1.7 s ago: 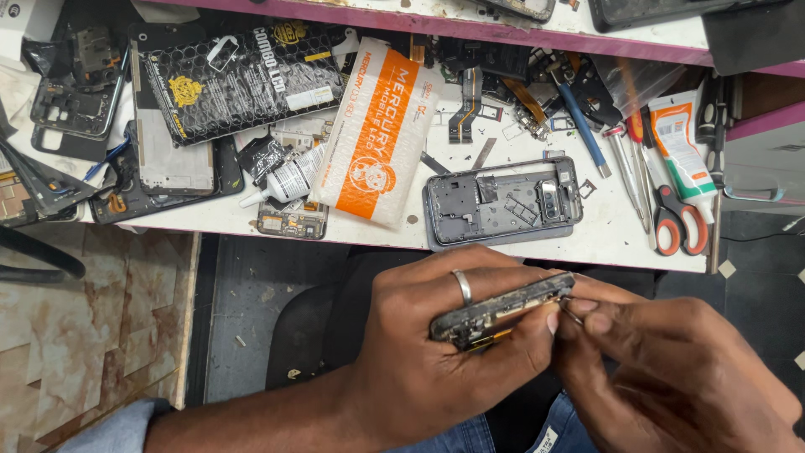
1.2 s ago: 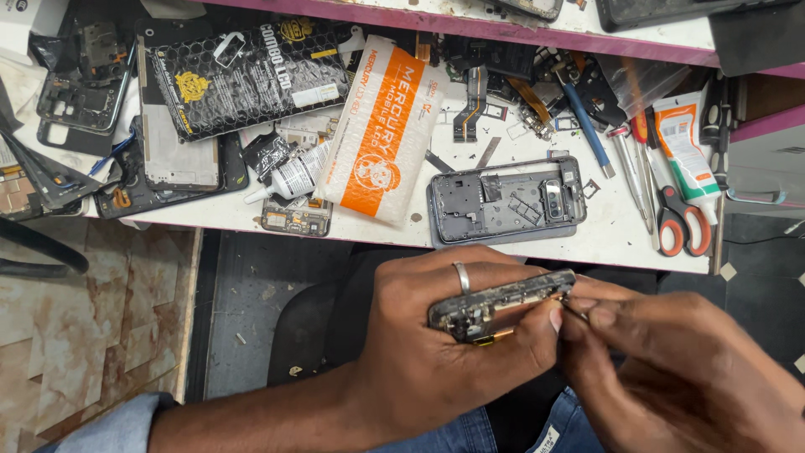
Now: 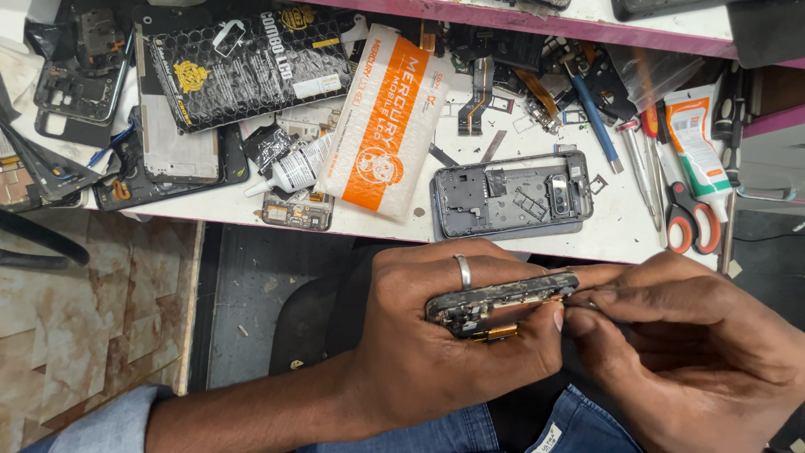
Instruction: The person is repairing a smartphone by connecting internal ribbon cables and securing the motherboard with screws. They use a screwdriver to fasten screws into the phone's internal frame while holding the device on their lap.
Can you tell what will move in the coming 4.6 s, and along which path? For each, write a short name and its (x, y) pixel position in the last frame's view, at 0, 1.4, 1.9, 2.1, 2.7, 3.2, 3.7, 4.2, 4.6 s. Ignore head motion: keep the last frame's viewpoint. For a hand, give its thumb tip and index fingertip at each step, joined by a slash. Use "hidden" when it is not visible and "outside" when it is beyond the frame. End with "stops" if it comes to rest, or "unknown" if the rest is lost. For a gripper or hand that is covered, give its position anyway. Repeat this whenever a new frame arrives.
opened smartphone with exposed battery: (501, 308) (488, 314) (484, 313) (493, 301) (459, 309) (476, 316) (500, 371) (504, 378) (504, 353)
phone mid-frame housing: (511, 196) (511, 196) (511, 196) (511, 196) (511, 196) (521, 187) (517, 195) (522, 189) (538, 179)
small flat metal blade: (584, 303) (581, 283) (570, 274) (573, 267) (644, 212) hidden hidden hidden hidden
left hand: (554, 320)/(547, 283) (544, 291)/(520, 307) (542, 287)/(521, 302) (545, 276)/(514, 293) (510, 248)/(506, 254) (505, 242)/(507, 245) (557, 348)/(546, 345) (559, 335)/(560, 354) (495, 229)/(563, 314)
right hand: (587, 309)/(609, 300) (576, 288)/(581, 270) (568, 284)/(573, 265) (569, 279)/(577, 264) (653, 196)/(654, 184) (591, 188)/(606, 186) (589, 192)/(603, 181) (602, 196)/(602, 179) (635, 190)/(626, 169)

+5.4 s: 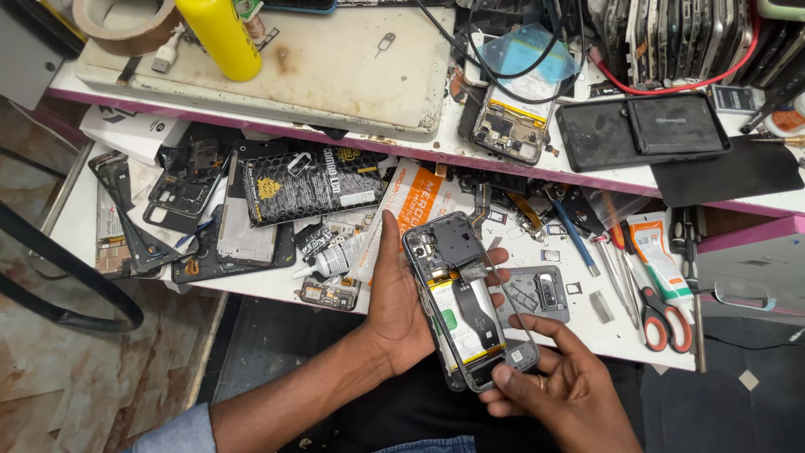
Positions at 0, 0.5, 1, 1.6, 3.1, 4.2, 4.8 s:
opened smartphone with exposed battery: (458, 310) (467, 315) (464, 337) (499, 396) (499, 414) (552, 377) (568, 365)
phone mid-frame housing: (470, 302) (465, 314) (467, 336) (524, 399) (509, 399) (566, 358) (582, 358)
left hand: (377, 215)/(480, 229) (399, 216)/(499, 242) (474, 255)/(480, 276) (530, 304)/(535, 317) (531, 301)/(583, 409) (537, 393)/(539, 360) (560, 383)/(556, 358)
right hand: (506, 370)/(516, 322) (499, 374)/(484, 366) (479, 421)/(498, 423) (507, 400)/outside (574, 355)/(571, 336) (586, 383)/(621, 361) (579, 371)/(598, 352)

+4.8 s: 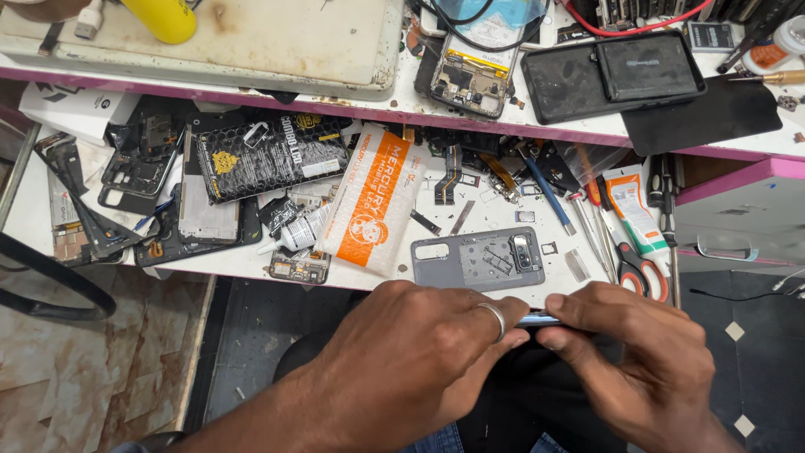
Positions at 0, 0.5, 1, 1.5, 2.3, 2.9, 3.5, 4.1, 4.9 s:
opened smartphone with exposed battery: (528, 327) (532, 332) (555, 340) (540, 333) (537, 341) (550, 332) (524, 320) (545, 349) (512, 354)
phone mid-frame housing: (528, 321) (532, 330) (555, 340) (540, 334) (566, 306) (566, 293) (524, 314) (549, 341) (533, 356)
left hand: (515, 347)/(512, 321) (521, 351)/(528, 320) (536, 364)/(515, 324) (531, 355)/(511, 319) (529, 345)/(545, 291) (524, 321)/(518, 281) (509, 289)/(499, 241) (529, 324)/(533, 272) (502, 302)/(526, 277)
right hand: (544, 332)/(562, 312) (556, 342)/(576, 314) (566, 337)/(605, 311) (568, 330)/(564, 310) (564, 330)/(576, 292) (580, 315)/(617, 274) (545, 325)/(596, 364) (591, 313)/(623, 365) (565, 308)/(575, 262)

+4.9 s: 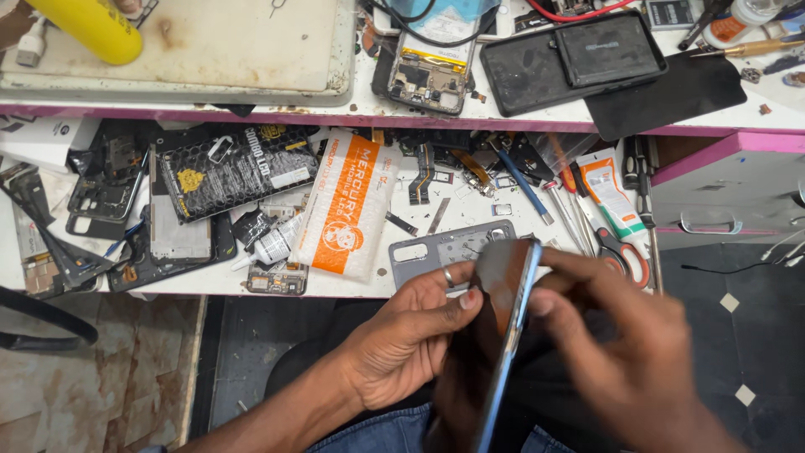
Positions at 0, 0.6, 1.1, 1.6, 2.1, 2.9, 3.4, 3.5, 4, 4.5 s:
opened smartphone with exposed battery: (488, 350) (487, 319) (548, 311) (566, 312) (570, 292) (516, 292) (552, 347) (550, 342) (463, 255) (472, 256)
phone mid-frame housing: (509, 350) (487, 314) (548, 311) (566, 311) (569, 289) (516, 292) (564, 346) (562, 341) (463, 255) (472, 256)
left hand: (474, 299)/(500, 269) (460, 266)/(497, 305) (475, 326)/(479, 308) (465, 367)/(488, 303) (441, 353)/(495, 288) (502, 347)/(484, 255) (517, 365)/(541, 323) (519, 366)/(531, 316) (364, 200)/(407, 225) (375, 200)/(407, 216)
right hand: (538, 299)/(546, 251) (560, 270)/(541, 263) (630, 302)/(629, 302) (695, 281)/(665, 279) (707, 266)/(669, 270) (551, 262)/(519, 261) (511, 283)/(479, 288) (514, 281)/(481, 285) (564, 240)/(525, 232) (559, 238)/(527, 238)

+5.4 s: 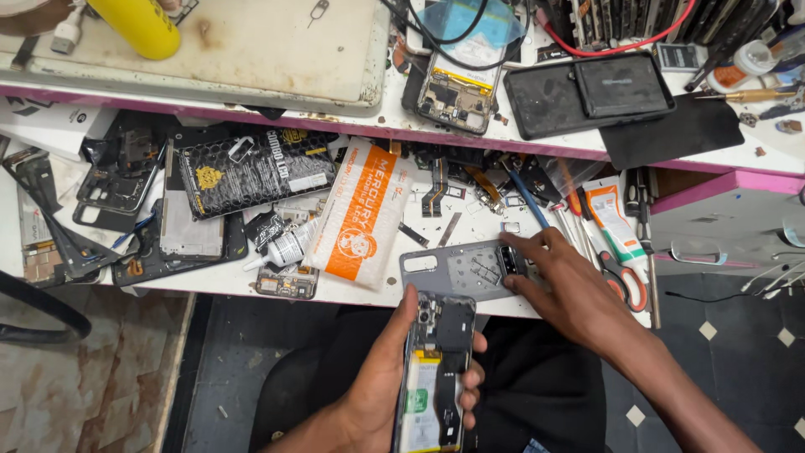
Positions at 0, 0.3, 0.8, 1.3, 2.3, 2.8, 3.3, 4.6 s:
opened smartphone with exposed battery: (435, 375) (436, 370) (449, 368) (460, 381) (458, 387) (461, 388) (465, 393) (420, 334)
phone mid-frame housing: (435, 375) (436, 370) (449, 368) (460, 381) (458, 387) (461, 388) (465, 393) (420, 334)
black camera lens cover: (509, 260) (514, 261) (495, 292) (459, 317) (464, 333) (465, 332) (462, 330) (399, 269)
left hand: (404, 292)/(479, 350) (400, 274)/(480, 332) (408, 267)/(499, 328) (424, 282)/(507, 338) (498, 344)/(514, 338) (487, 336)/(504, 328) (482, 335)/(506, 344) (399, 256)/(453, 291)
right hand: (512, 280)/(508, 234) (506, 279)/(511, 243) (523, 280)/(512, 273) (479, 305)/(471, 298) (488, 320)/(481, 312) (490, 321)/(474, 314) (485, 317)/(467, 317) (565, 231)/(582, 215)

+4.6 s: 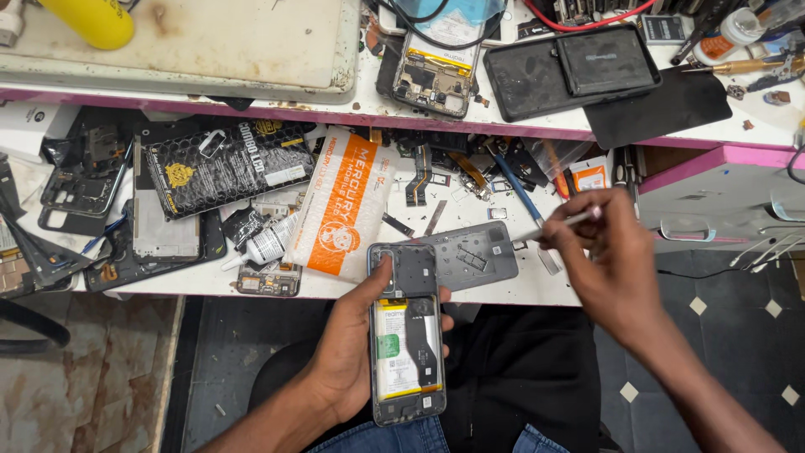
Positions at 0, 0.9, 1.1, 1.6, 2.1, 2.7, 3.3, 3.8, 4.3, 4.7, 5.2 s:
opened smartphone with exposed battery: (406, 333) (411, 335) (419, 339) (419, 346) (418, 345) (418, 343) (417, 342) (419, 343) (424, 358) (417, 368) (415, 373)
phone mid-frame housing: (406, 333) (411, 335) (419, 339) (419, 346) (418, 345) (418, 343) (417, 342) (419, 343) (424, 358) (417, 368) (415, 373)
black camera lens cover: (382, 268) (390, 271) (399, 274) (400, 275) (401, 276) (403, 272) (404, 275) (407, 275) (422, 285) (416, 289) (416, 293)
silver screwdriver with red cap: (557, 225) (538, 233) (500, 262) (481, 274) (478, 276) (478, 280) (499, 278) (476, 300) (472, 317) (467, 302) (471, 315)
left hand: (382, 254)/(440, 287) (389, 261)/(444, 280) (397, 262)/(456, 281) (399, 264)/(458, 284) (401, 264)/(457, 283) (414, 281)/(460, 286) (424, 305)/(455, 287) (413, 299)/(461, 296) (425, 297)/(453, 311) (420, 301)/(449, 312) (422, 303)/(449, 317)
right hand: (553, 221)/(571, 204) (558, 224)/(576, 218) (529, 253)/(542, 245) (505, 264)/(515, 258) (502, 265)/(510, 257) (503, 275)/(519, 261) (526, 275)/(549, 262) (497, 299)/(518, 285) (473, 336)/(491, 307) (469, 335)/(479, 287) (478, 326)/(490, 307)

